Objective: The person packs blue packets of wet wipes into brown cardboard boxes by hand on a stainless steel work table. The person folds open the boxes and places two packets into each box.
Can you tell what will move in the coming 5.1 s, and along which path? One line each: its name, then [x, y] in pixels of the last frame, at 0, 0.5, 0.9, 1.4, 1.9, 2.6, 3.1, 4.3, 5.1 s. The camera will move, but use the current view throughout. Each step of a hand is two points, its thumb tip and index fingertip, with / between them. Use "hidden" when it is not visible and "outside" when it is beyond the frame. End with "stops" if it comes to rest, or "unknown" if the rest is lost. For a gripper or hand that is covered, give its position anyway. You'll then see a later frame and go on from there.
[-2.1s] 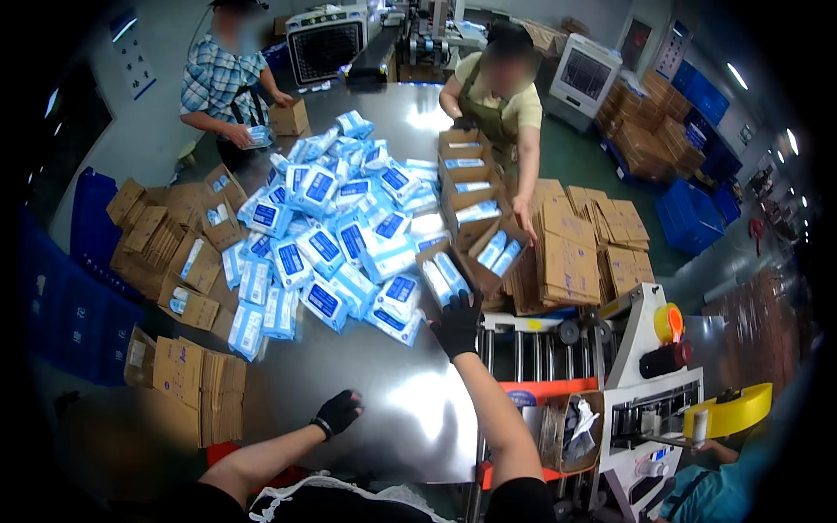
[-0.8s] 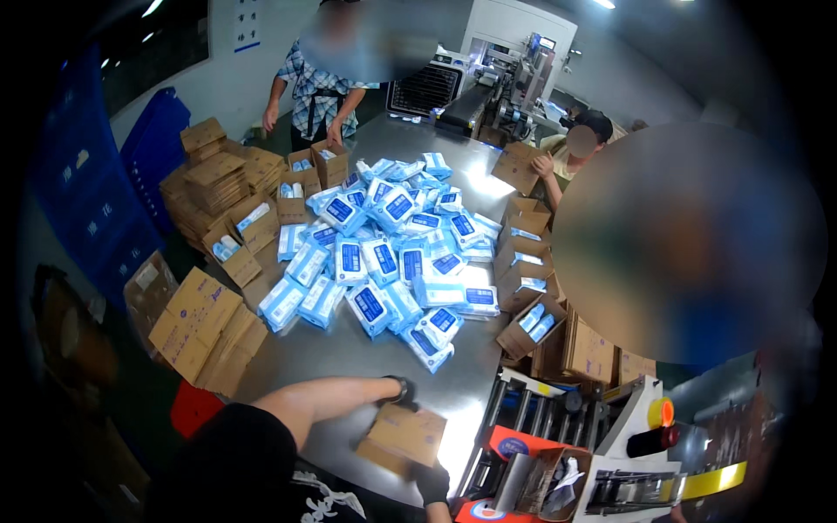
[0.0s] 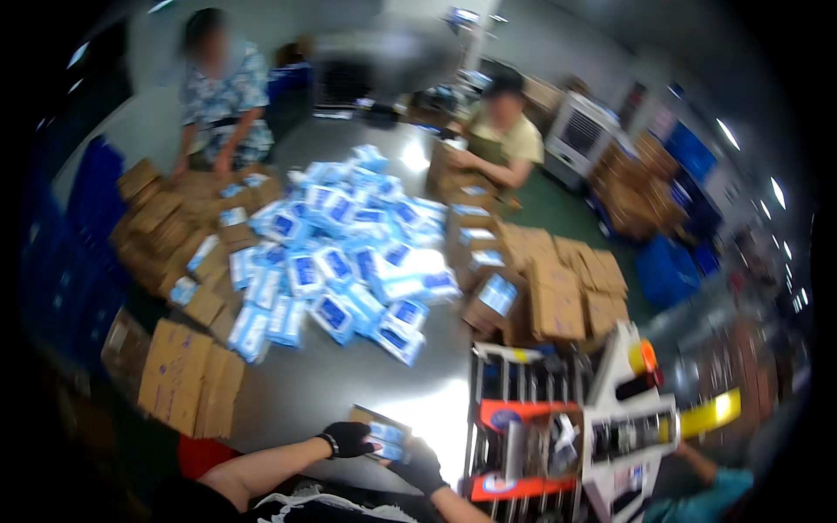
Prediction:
brown cardboard box of wipes: [382, 438] [372, 427] [384, 433] [467, 455] hidden hidden hidden hidden hidden
brown cardboard box of wipes: [494, 301] [494, 301] [494, 301] [494, 301] [494, 301] [440, 396] [406, 397] [404, 432] [483, 447]
left hand: [378, 449]/[364, 439] [354, 436]/[351, 417] [346, 428]/[351, 417] [440, 459]/[437, 456] [415, 399]/[425, 394] [395, 372]/[392, 361] [383, 375]/[382, 363] [381, 438]/[371, 422] [405, 388]/[402, 377]
right hand: [385, 461]/[408, 445] [378, 442]/[381, 427] [353, 417]/[370, 397] [431, 470]/[455, 441] [463, 377]/[478, 349] [455, 426]/[452, 425] [436, 384]/[434, 392] [392, 441]/[391, 429] [457, 456]/[464, 440]

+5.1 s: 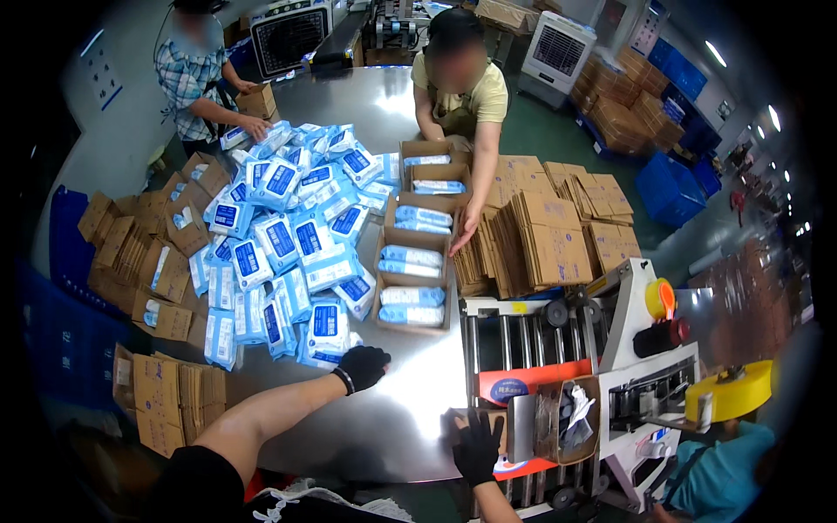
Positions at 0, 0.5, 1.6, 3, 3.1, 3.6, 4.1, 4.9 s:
brown cardboard box of wipes: [412, 305] [412, 393] [443, 434] hidden hidden hidden hidden hidden
brown cardboard box of wipes: [412, 260] [412, 260] [412, 260] [381, 505] outside [507, 477] [502, 476] hidden
brown cardboard box of wipes: [422, 218] [422, 218] [422, 218] [422, 218] [422, 218] [439, 278] [362, 442] [347, 441]
left hand: [387, 370]/[381, 359] [388, 393]/[380, 390] [391, 356]/[383, 332] [358, 454]/[361, 445] [347, 431]/[356, 419] [411, 287]/[405, 288] [337, 456]/[335, 443] [353, 441]/[332, 427]
right hand: [456, 441]/[461, 423] [436, 388]/[441, 392] [406, 442]/[424, 416] [341, 464]/[348, 441] [352, 469]/[361, 440] [402, 455]/[411, 426] [437, 443]/[446, 428] [358, 452]/[365, 436]

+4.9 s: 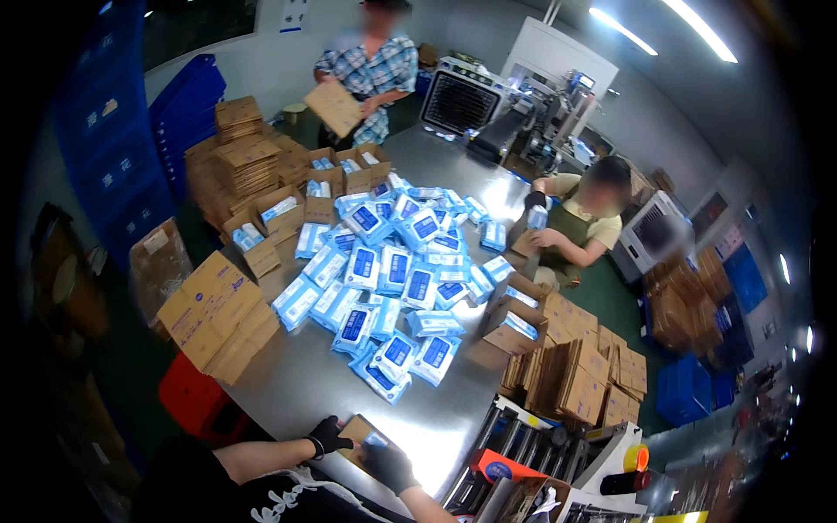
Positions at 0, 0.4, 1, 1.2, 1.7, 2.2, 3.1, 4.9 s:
brown cardboard box of wipes: [369, 442] [373, 445] [459, 479] [477, 500] hidden hidden hidden hidden
brown printed cardboard box: [213, 310] [213, 310] [213, 310] [213, 310] [216, 301] [274, 297] [326, 407] [333, 404]
left hand: [356, 447]/[341, 426] [342, 448]/[342, 436] [290, 440]/[289, 440] [304, 436]/[303, 431] [202, 302]/[197, 281] [249, 301]/[252, 280] [320, 408]/[327, 392] [312, 394]/[318, 396]
right hand: [361, 456]/[372, 448] [330, 439]/[354, 425] [430, 484]/[466, 466] [404, 471]/[430, 456] [245, 353]/[252, 368] [312, 359]/[322, 361] [318, 415]/[331, 401] [292, 396]/[299, 398]

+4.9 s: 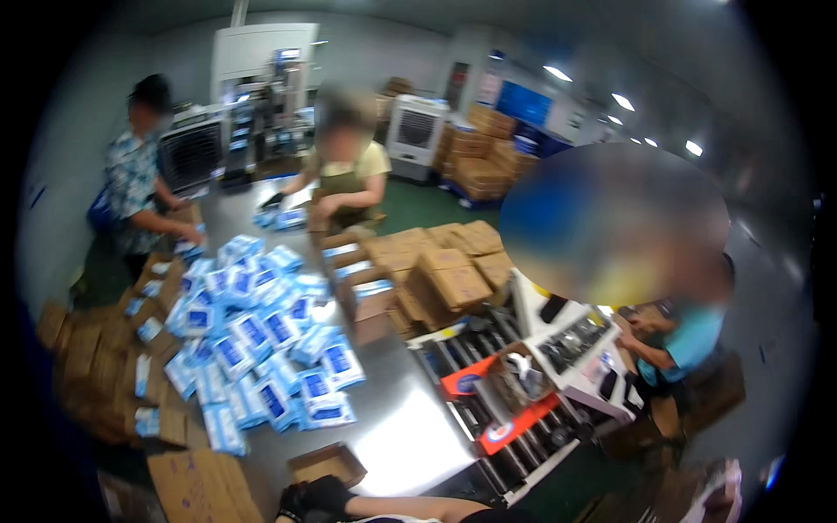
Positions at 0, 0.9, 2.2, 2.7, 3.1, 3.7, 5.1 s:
brown printed cardboard box: [327, 469] [325, 468] [327, 467] [345, 469] [353, 473] [351, 461] hidden
pair of blue wet wipe packets: [340, 363] [340, 363] [328, 389] [340, 454] [347, 459] [355, 460] hidden
left hand: [309, 481]/[313, 478] [293, 500]/[290, 497] [310, 478]/[307, 477] [330, 465]/[326, 457] [325, 464]/[321, 457] [326, 459]/[319, 459] [176, 515]/[157, 511]
right hand: [304, 497]/[308, 493] [334, 435]/[329, 437] [342, 407]/[341, 385] [363, 477]/[342, 454] [366, 481]/[349, 460] [373, 463]/[380, 456] [321, 492]/[314, 483]

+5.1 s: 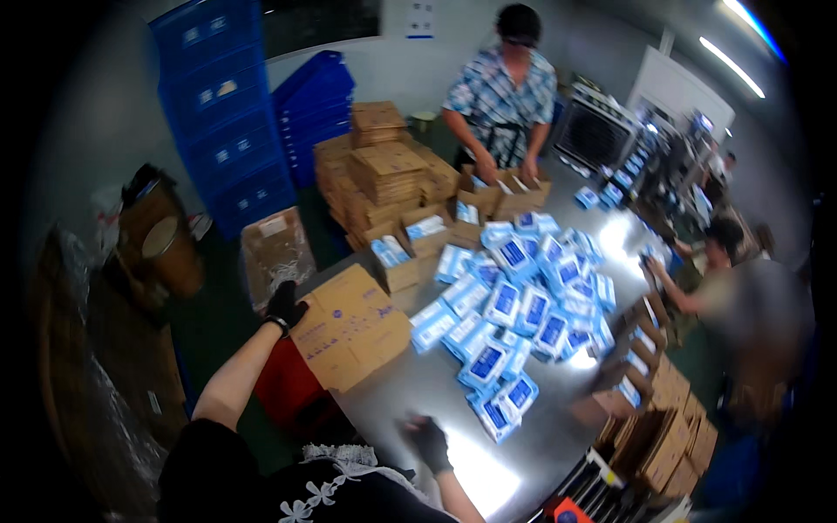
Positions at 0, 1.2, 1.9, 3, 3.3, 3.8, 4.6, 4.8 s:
brown printed cardboard box: [347, 324] [444, 419] [446, 434] [448, 414] [448, 410] [441, 422] [453, 459] [463, 476]
pair of blue wet wipe packets: [517, 396] [517, 396] [517, 396] [517, 400] [530, 396] [486, 440] [463, 456] [457, 467]
left hand: [313, 304]/[304, 284] [434, 430]/[443, 412] [449, 436]/[460, 417] [416, 399]/[419, 388] [412, 399]/[417, 390] [418, 404]/[428, 393] [454, 445]/[451, 446] [449, 444]/[446, 439]
right hand: [416, 434]/[423, 426] [430, 443]/[444, 429] [466, 437]/[476, 435] [515, 395]/[546, 394] [524, 399]/[524, 399] [475, 447]/[500, 445] [438, 472]/[463, 459] [428, 470]/[443, 460]

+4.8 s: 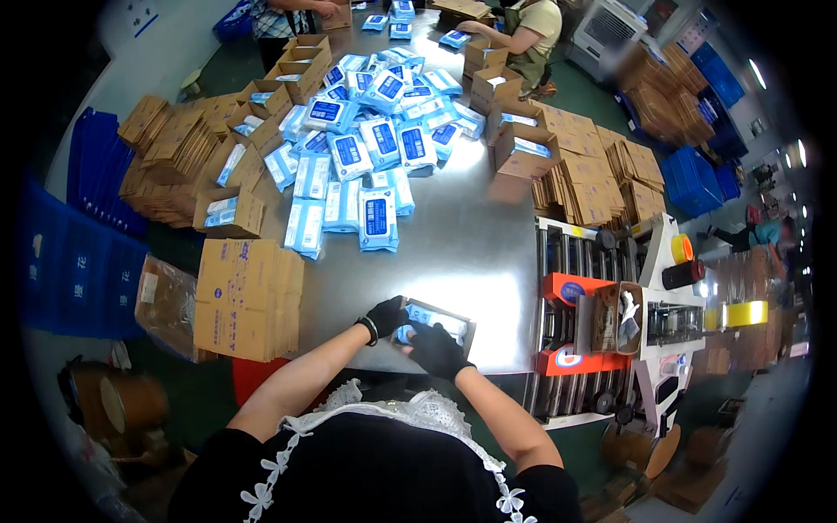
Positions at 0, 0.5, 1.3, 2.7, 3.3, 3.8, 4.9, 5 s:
brown printed cardboard box: [435, 329] [425, 325] [537, 316] hidden hidden hidden hidden hidden
brown printed cardboard box: [246, 298] [246, 298] [246, 298] [398, 307] [391, 295] [407, 298] [380, 311] [379, 312]
left hand: [407, 310]/[402, 309] [417, 338]/[414, 331] [424, 342]/[427, 336] [422, 323]/[419, 321] [386, 276]/[384, 268] [417, 310]/[409, 274] [353, 319]/[346, 302] [353, 319]/[346, 302]
right hand: [409, 349]/[412, 329] [428, 349]/[428, 334] [516, 336]/[531, 309] [410, 332]/[415, 336] [405, 304]/[408, 292] [436, 285]/[437, 282] [379, 230]/[392, 231] [383, 222]/[397, 226]

